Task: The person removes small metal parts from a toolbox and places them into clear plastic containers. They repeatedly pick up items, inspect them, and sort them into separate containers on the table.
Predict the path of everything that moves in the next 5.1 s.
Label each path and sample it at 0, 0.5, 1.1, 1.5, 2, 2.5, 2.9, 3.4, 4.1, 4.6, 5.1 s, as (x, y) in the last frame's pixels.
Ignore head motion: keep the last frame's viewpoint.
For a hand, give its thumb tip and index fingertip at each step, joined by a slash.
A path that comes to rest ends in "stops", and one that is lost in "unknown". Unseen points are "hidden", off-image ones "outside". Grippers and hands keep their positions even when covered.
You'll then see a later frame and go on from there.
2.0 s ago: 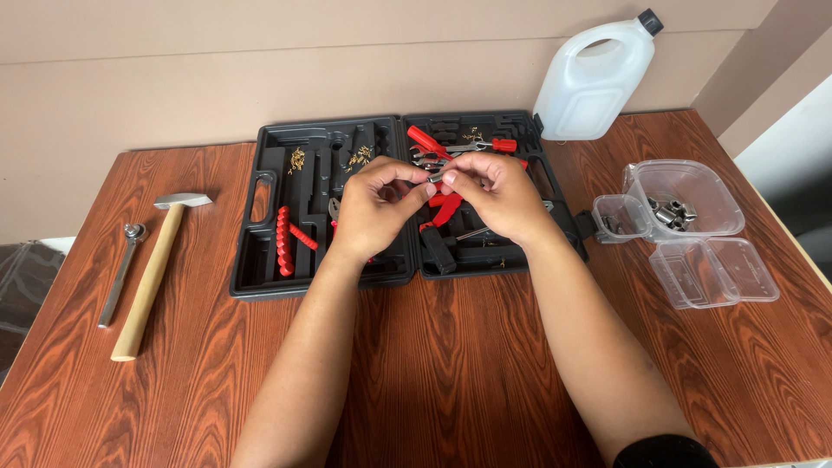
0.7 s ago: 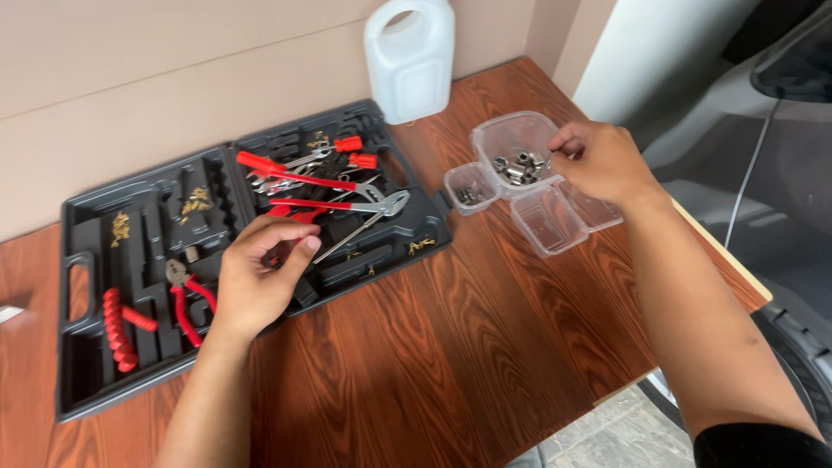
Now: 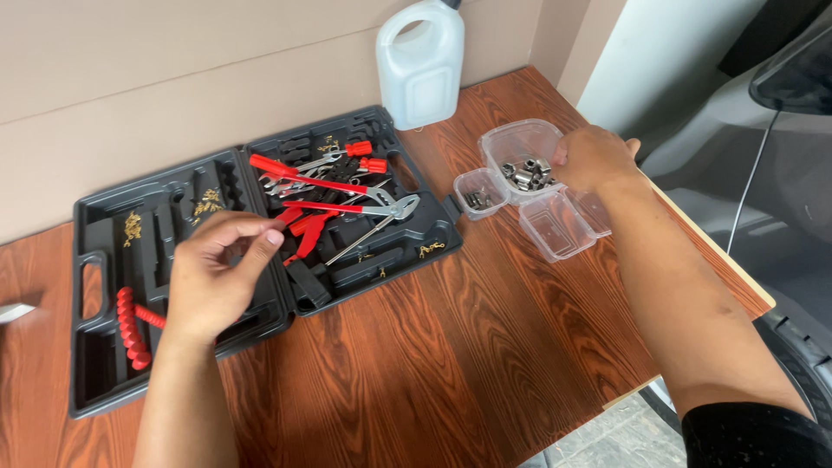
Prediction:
chrome socket: (199, 251) (199, 251) (211, 231) (218, 218) (229, 200) (252, 203) (273, 201) (259, 214) (260, 210) (263, 208) (268, 208)
left hand: (274, 235)/(275, 226) (157, 222)/(160, 220) (214, 237)/(204, 241) (218, 244)/(196, 243) (217, 202)/(223, 190) (243, 209)/(247, 191) (255, 231)/(241, 196) (257, 226)/(246, 206) (254, 224)/(241, 201) (254, 218)/(252, 207) (259, 218)/(259, 214)
right hand: (561, 175)/(559, 168) (376, 179)/(377, 170) (285, 228)/(285, 222) (285, 230)/(286, 224) (272, 223)/(268, 210) (270, 207)/(261, 206) (286, 191)/(289, 213) (277, 208)/(265, 200) (281, 211)/(270, 195) (278, 218)/(267, 197) (286, 213)/(272, 193)

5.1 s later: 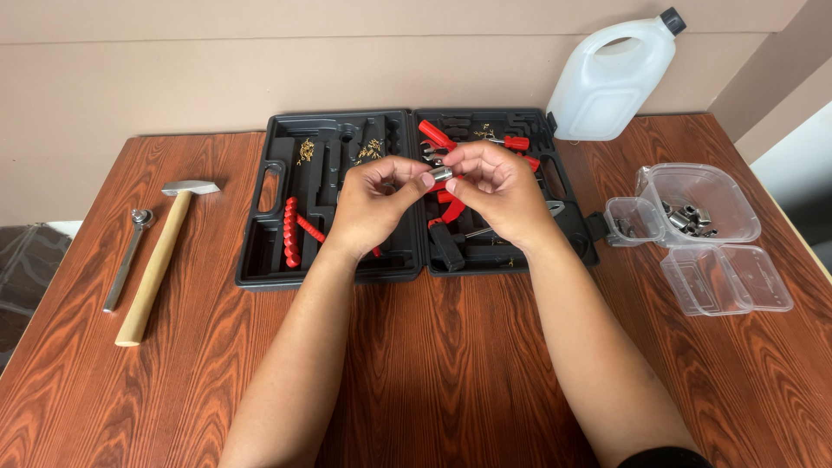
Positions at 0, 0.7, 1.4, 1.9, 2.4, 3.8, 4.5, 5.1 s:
chrome socket: (441, 173) (536, 161) hidden hidden hidden hidden hidden hidden
black T-handle driver with red cap: (460, 238) (460, 238) (460, 238) (460, 238) (460, 238) (454, 238) (434, 179) (438, 188)
left hand: (427, 179)/(427, 176) (438, 188)/(442, 174) (435, 208)/(438, 198) (397, 181)/(400, 174) (367, 154)/(371, 149) (450, 274)/(425, 218) (435, 218)/(405, 159) (432, 230)/(406, 159)
right hand: (451, 183)/(448, 161) (545, 167)/(543, 154) (674, 202)/(677, 191) (671, 200)/(670, 194) (568, 165)/(575, 152) (503, 179)/(503, 167) (504, 158)/(507, 141) (477, 185)/(470, 173)

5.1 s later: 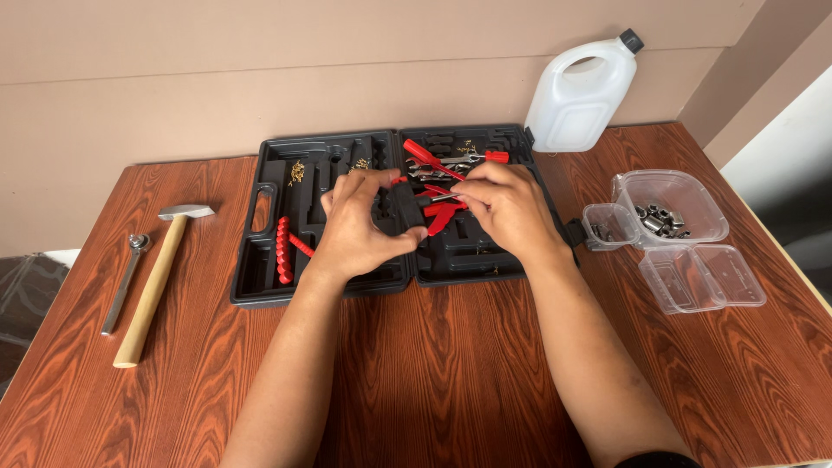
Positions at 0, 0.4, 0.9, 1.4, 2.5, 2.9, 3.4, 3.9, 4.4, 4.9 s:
black T-handle driver with red cap: (424, 202) (448, 150) (444, 146) (422, 177) (419, 176) (422, 178) (399, 177) (198, 238) (186, 269) (181, 282)
left hand: (420, 241)/(394, 176) (412, 201)/(385, 159) (400, 193)/(390, 169) (385, 185)/(377, 163) (391, 189)/(396, 189) (399, 196)/(389, 182) (372, 192)/(373, 188) (172, 254)/(177, 252) (170, 277)/(174, 280) (171, 289)/(166, 282)
right hand: (461, 197)/(454, 187) (463, 186)/(468, 173) (451, 190)/(452, 179) (450, 206)/(441, 200) (427, 215)/(432, 191) (435, 215)/(434, 193) (432, 226)/(429, 184) (368, 259)/(361, 221) (294, 279)/(283, 245) (255, 298)/(245, 271)

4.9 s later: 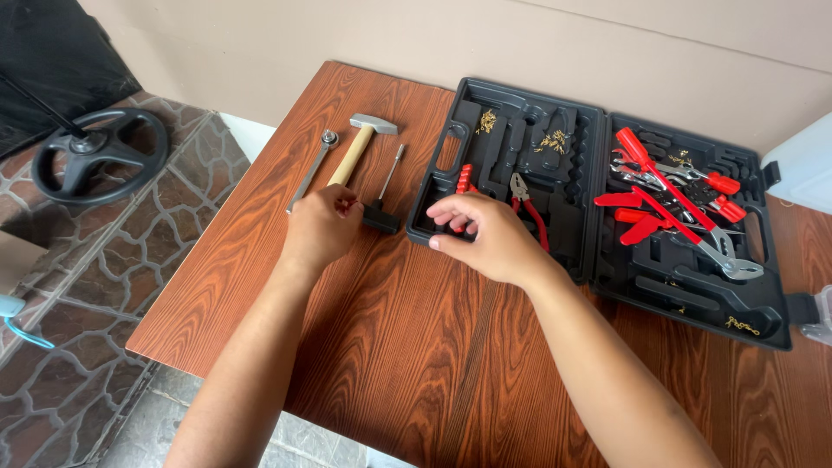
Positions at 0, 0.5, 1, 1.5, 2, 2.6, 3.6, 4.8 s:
small clear plastic container of bits: (823, 316) (823, 316) (823, 316) (823, 316) (823, 316) outside outside outside
left hand: (358, 205)/(352, 197) (360, 206)/(350, 197) (421, 201)/(406, 195) (603, 249)/(595, 235) (781, 321)/(786, 292) (815, 349)/(824, 299) (821, 346)/outside (824, 285)/outside
right hand: (435, 245)/(432, 216) (440, 243)/(439, 222) (521, 246)/(523, 228) (715, 289)/(725, 270) outside outside outside outside

